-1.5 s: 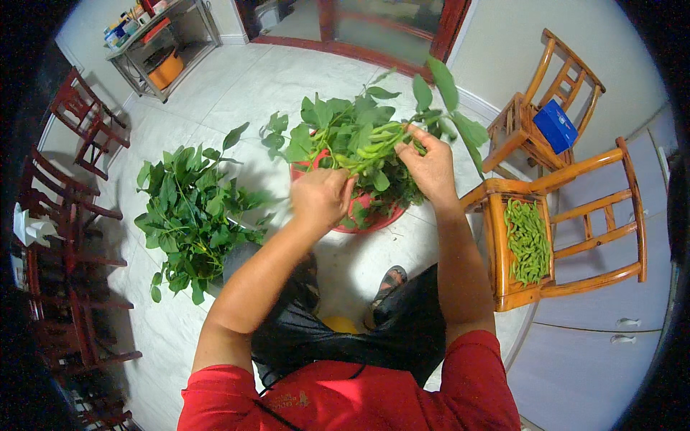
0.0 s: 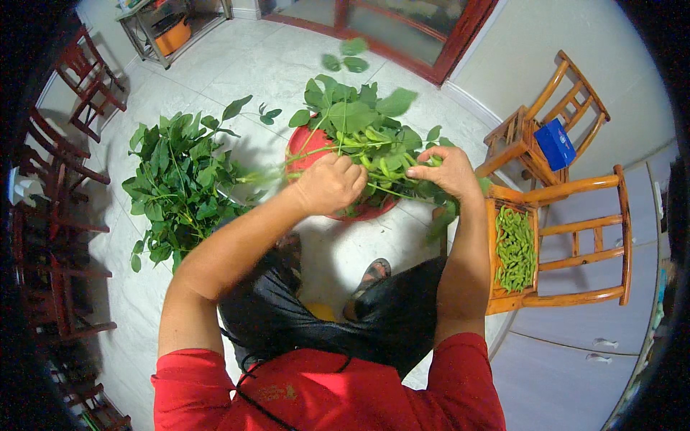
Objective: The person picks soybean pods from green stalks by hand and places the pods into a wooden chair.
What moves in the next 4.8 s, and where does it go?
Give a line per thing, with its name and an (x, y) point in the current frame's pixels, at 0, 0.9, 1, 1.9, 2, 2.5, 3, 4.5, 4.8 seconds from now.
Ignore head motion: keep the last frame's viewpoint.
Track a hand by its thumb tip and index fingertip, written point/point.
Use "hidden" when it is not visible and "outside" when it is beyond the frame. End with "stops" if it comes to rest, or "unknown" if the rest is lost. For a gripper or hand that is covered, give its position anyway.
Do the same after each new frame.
leafy soybean stalk: (372, 159) (360, 156) (360, 156) (355, 158) (356, 160) (349, 153) (346, 155) (358, 160) (349, 149)
handful of green soybean pods: hidden (403, 153) (402, 153) (393, 162) (386, 170) (392, 158) (425, 147) (372, 164) (449, 136)
left hand: (351, 187)/(357, 171) (336, 181)/(340, 170) (336, 180)/(340, 169) (336, 189)/(340, 175) (338, 191)/(342, 177) (340, 189)/(340, 177) (330, 189)/(330, 179) (343, 196)/(349, 184) (327, 179)/(329, 170)
right hand: (412, 174)/(425, 166) (390, 157)/(398, 158) (390, 155)/(399, 157) (379, 166)/(384, 167) (373, 176)/(380, 174) (372, 165)/(372, 160) (406, 147)/(411, 148) (364, 167)/(371, 165) (433, 134)/(433, 136)

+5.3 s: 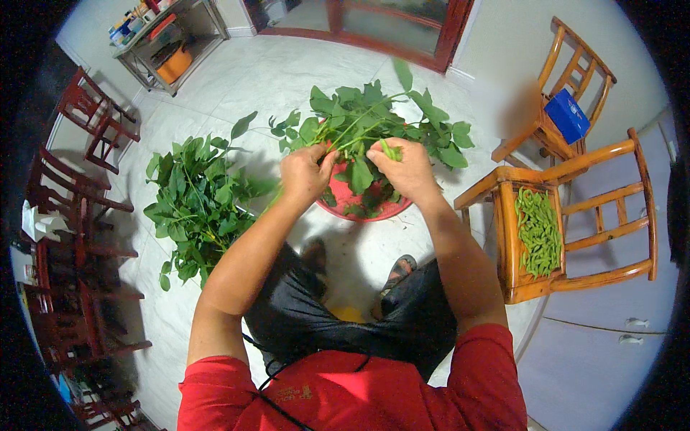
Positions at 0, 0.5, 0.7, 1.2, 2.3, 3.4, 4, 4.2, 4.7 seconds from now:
leafy soybean stalk: (354, 131) (367, 134) (368, 147) (299, 105) (323, 114) (369, 132) (350, 113) (367, 124) (331, 113)
handful of green soybean pods: (390, 152) (386, 147) (417, 137) (453, 151) (522, 186) hidden hidden hidden hidden
left hand: (335, 155)/(324, 158) (344, 156)/(330, 163) (341, 153)/(330, 154) (272, 123)/(277, 130) (295, 119)/(300, 131) (357, 149)/(353, 164) (330, 139)/(337, 152) (335, 145)/(339, 160) (303, 129)/(304, 147)
right hand: (372, 154)/(377, 153) (371, 146)/(377, 157) (409, 134)/(414, 137) (451, 139)/(448, 144) (521, 181)/(524, 175) (384, 133)/(389, 137) (340, 156)/(346, 149) (346, 155)/(349, 154) (430, 117)/(422, 115)

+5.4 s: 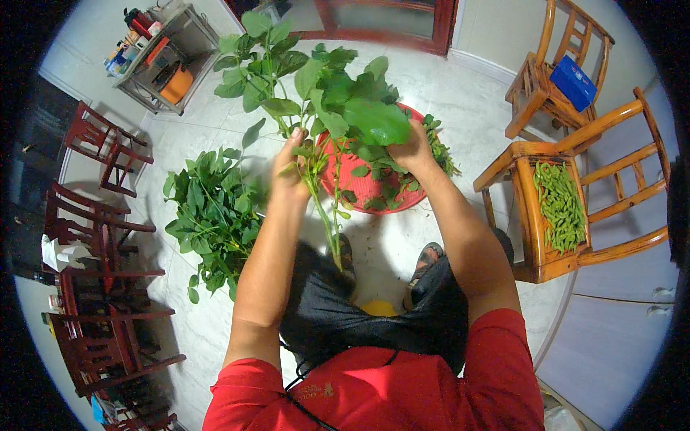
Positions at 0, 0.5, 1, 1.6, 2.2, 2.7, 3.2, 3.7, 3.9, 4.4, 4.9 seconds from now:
leafy soybean stalk: (318, 119) (354, 123) (382, 121) (377, 121) (362, 118) (363, 111) (317, 106) (337, 102) (347, 108) (334, 104) (306, 109)
handful of green soybean pods: hidden hidden hidden hidden (382, 151) (384, 143) (448, 115) (395, 127) (393, 131) (391, 132) (452, 108)
left hand: (296, 125)/(305, 133) (329, 147)/(337, 140) (359, 165)/(355, 139) (354, 153)/(364, 154) (354, 163)/(354, 153) (354, 163)/(353, 159) (323, 154)/(320, 153) (338, 154)/(333, 156) (348, 160)/(342, 161) (338, 157)/(335, 154) (303, 137)/(315, 146)
right hand: (378, 134)/(380, 125) (385, 135)/(377, 132) (382, 161)/(375, 154) (381, 150)/(382, 157) (381, 148)/(392, 161) (384, 131)/(396, 142) (449, 96)/(438, 95) (372, 122)/(371, 136) (381, 129)/(387, 140) (375, 136)/(373, 139) (447, 98)/(440, 101)

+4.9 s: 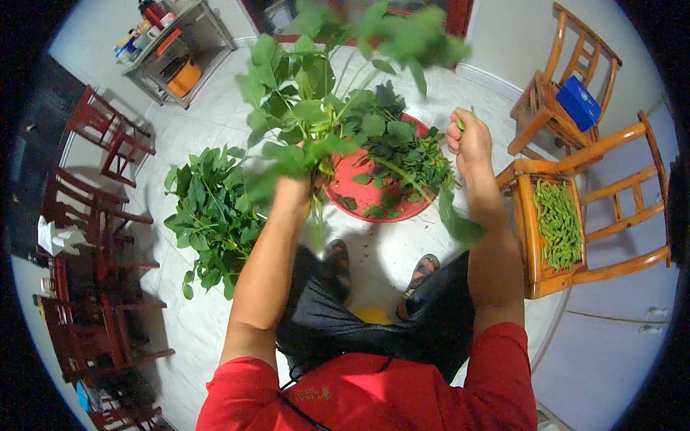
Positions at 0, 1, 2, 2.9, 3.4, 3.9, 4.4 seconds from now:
leafy soybean stalk: (318, 113) (328, 119) (358, 129) (365, 130) (367, 128) (281, 110) (250, 122)
handful of green soybean pods: (461, 123) (421, 141) (389, 155) (417, 137) (429, 129) (466, 125) (436, 162)
left hand: (313, 141)/(323, 151) (339, 151)/(354, 146) (363, 176)/(365, 160) (370, 157)/(374, 154) (377, 150)/(382, 150) (312, 131)/(309, 124) (318, 161)/(319, 154)
right hand: (457, 113)/(450, 115) (391, 138)/(390, 131) (376, 153)/(383, 147) (395, 131)/(395, 138) (407, 127)/(402, 132) (454, 116)/(453, 125) (426, 143)/(420, 146)

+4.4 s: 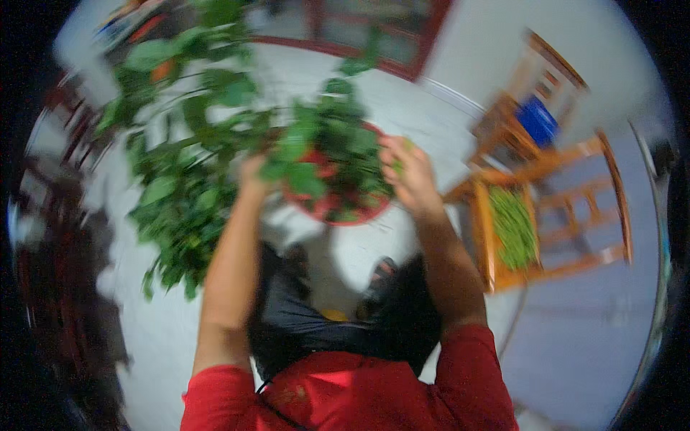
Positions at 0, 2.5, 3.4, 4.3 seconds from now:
leafy soybean stalk: (221, 113) (290, 120) (331, 121) (192, 121)
handful of green soybean pods: (400, 159) hidden hidden (343, 176)
left hand: (284, 155)/(284, 150) (274, 126)/(284, 118) (337, 150)/(339, 137) (231, 127)/(223, 119)
right hand: (392, 142)/(386, 144) (376, 171)/(360, 163) (329, 176)/(332, 161) (332, 177)/(336, 170)

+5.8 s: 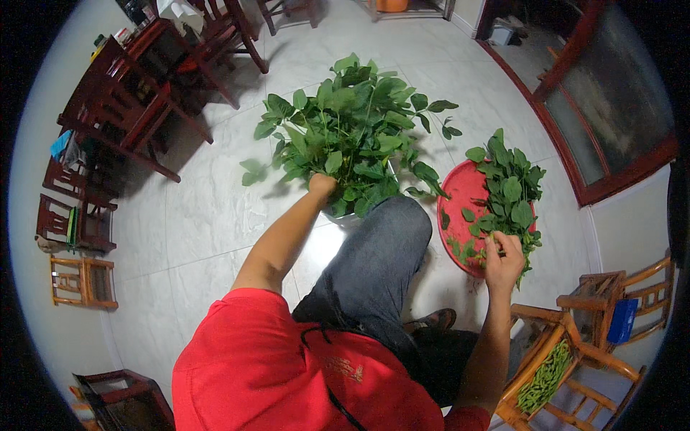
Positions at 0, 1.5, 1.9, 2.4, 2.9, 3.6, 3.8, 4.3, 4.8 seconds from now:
pod-laden soybean stalk: hidden (521, 231) (521, 231) (521, 231) (526, 219) (581, 196) (574, 190) (599, 208) (619, 233)
bunch of leafy soybean stalks: (507, 194) (507, 194) (507, 194) (507, 194) (507, 194) (521, 196) (511, 183) (493, 173) (486, 185)
handful of green soybean pods: (498, 246) (567, 341) hidden hidden hidden hidden hidden hidden hidden
left hand: (333, 181)/(329, 183) (491, 196)/(483, 192) (475, 190)/(466, 186) (450, 182)/(444, 179) (484, 200)/(477, 195) (536, 241)/(516, 251) (535, 239)/(515, 251) (485, 212)/(479, 214) (491, 229)/(478, 213)
right hand: (491, 242)/(497, 236) (562, 339)/(567, 339) (521, 290)/(526, 288) (504, 272)/(505, 278) (535, 251)/(531, 259) (569, 251)/(559, 256) (555, 248)/(547, 256) (582, 257)/(572, 259) (592, 272)/(583, 269)

